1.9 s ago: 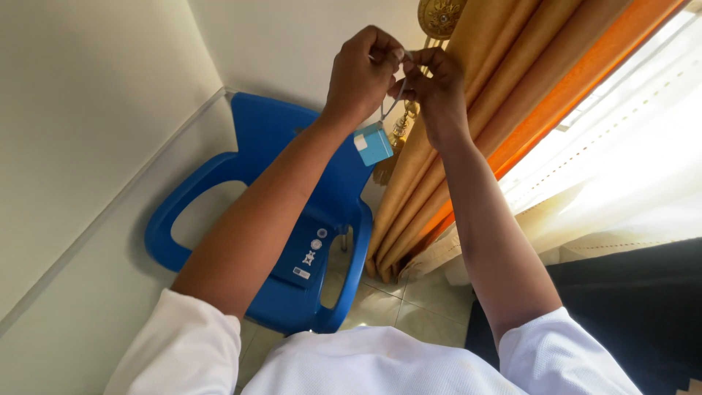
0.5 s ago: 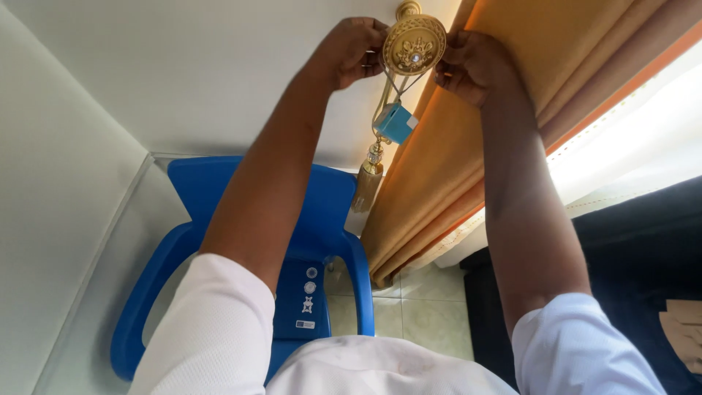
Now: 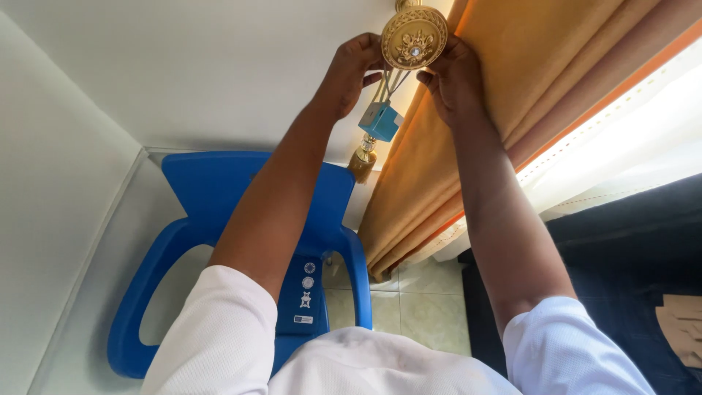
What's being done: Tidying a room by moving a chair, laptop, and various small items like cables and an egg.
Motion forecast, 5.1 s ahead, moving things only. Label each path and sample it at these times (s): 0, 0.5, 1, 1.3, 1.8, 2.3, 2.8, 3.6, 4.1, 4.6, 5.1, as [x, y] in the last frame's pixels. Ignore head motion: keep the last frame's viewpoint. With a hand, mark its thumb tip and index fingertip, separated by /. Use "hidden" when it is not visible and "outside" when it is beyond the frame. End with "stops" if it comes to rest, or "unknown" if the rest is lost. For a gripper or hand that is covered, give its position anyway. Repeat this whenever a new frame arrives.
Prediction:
light blue charger with cable: [381, 121] [380, 143] [402, 141] stops
left hand: [385, 48]/[388, 52] [380, 125]/[384, 108] [341, 285]/[346, 284] [373, 334]/[375, 334] outside outside outside outside outside outside outside
right hand: [421, 55]/[423, 36] [401, 154]/[397, 139] [428, 366]/[422, 358] outside outside outside outside outside outside outside outside

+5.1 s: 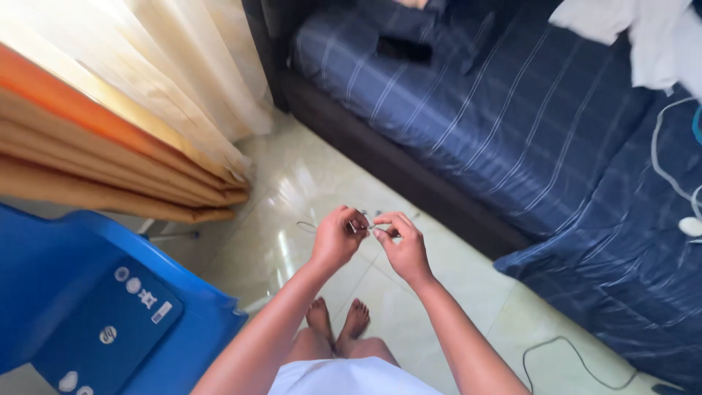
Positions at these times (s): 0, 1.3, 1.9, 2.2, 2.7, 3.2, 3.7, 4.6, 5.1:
black wired earphones: [365, 227] [357, 116] [377, 108] [357, 107] [358, 123] [335, 101] [363, 62] [397, 42] [405, 39]
left hand: [367, 232]/[364, 223] [227, 195]/[222, 190] [206, 173]/[201, 160] [204, 149]/[207, 139] [272, 199]/[272, 189] [172, 169]/[205, 161] [198, 166]/[220, 154] [267, 197]/[274, 194] [276, 192]/[270, 189]
right hand: [377, 229]/[377, 222] [462, 149]/[455, 147] [631, 181]/[622, 179] [573, 194]/[569, 188] [273, 249]/[263, 189] [163, 174]/[167, 168] unknown

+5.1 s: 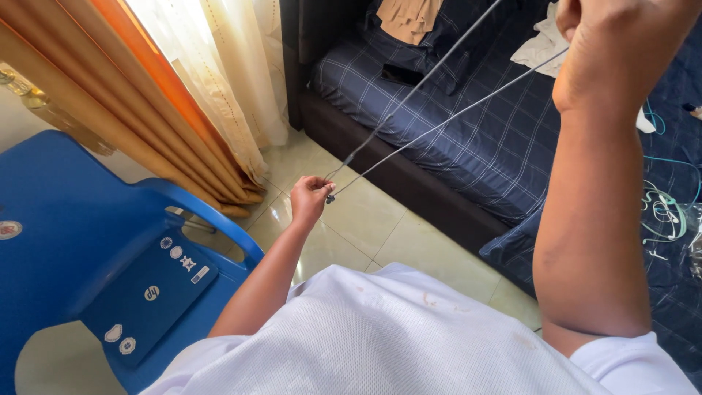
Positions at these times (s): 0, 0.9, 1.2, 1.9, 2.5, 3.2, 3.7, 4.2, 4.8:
black wired earphones: [411, 101] [389, 107] [362, 122] [220, 129] [31, 170] outside outside outside hidden
left hand: [333, 184]/[328, 184] [353, 160]/[355, 148] [371, 109]/[367, 91] [198, 140]/[199, 140] outside outside unknown
right hand: [592, 0]/[588, 39] [419, 51]/[411, 53] [368, 83]/[363, 79] [247, 122]/[242, 117] [88, 161]/[73, 160] outside unknown

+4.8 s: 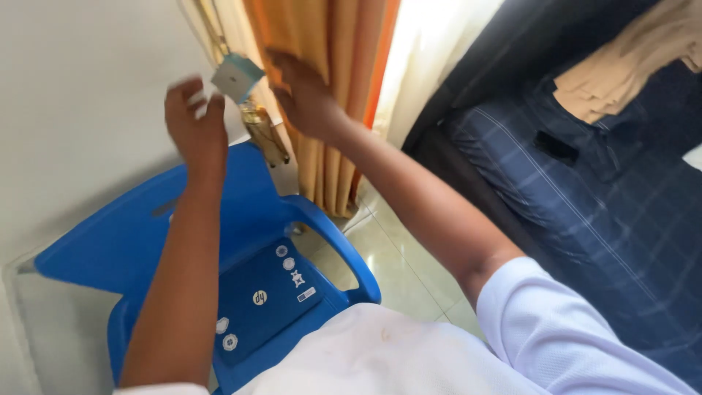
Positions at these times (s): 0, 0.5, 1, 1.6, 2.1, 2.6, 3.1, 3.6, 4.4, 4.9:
left hand: [219, 97]/[200, 83] [333, 240]/[326, 228] [518, 239]/[520, 222] outside outside outside outside outside outside outside
right hand: [277, 87]/[273, 56] [438, 224]/[434, 218] [645, 291]/[643, 280] outside outside outside outside outside outside outside

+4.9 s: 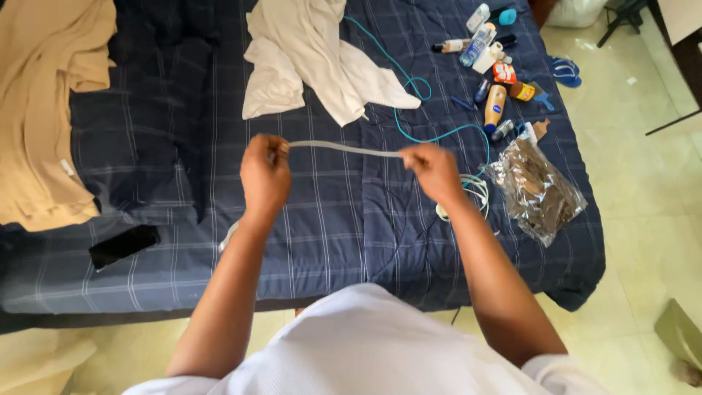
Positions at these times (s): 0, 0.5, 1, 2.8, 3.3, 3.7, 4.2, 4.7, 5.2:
white wired earphones: [346, 148] [359, 151] [337, 173] [440, 111] [425, 79] [433, 64] [456, 20] [389, 71] outside
left hand: [285, 145]/[283, 146] [322, 160]/[308, 135] [344, 186]/[345, 173] [306, 188]/[313, 190] [301, 196]/[306, 197] [304, 186]/[306, 181] [438, 42]/[441, 17] [351, 79]/[346, 75] outside
right hand: [408, 160]/[400, 155] [386, 115]/[373, 107] [376, 57]/[373, 56] unknown

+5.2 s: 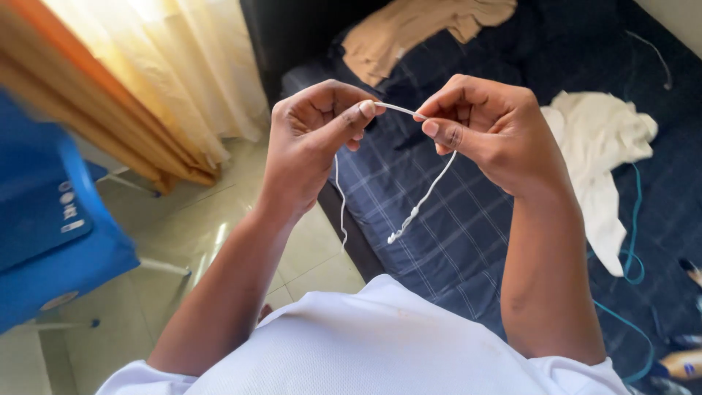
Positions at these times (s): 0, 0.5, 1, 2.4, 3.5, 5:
white wired earphones: [397, 109] [141, 151] outside outside outside hidden
left hand: [371, 107]/[379, 107] [128, 154]/[138, 153] outside outside outside [107, 157]/[105, 146]
right hand: [425, 128]/[423, 116] [150, 151]/[150, 143] [9, 124]/outside outside outside [249, 189]/[252, 181]

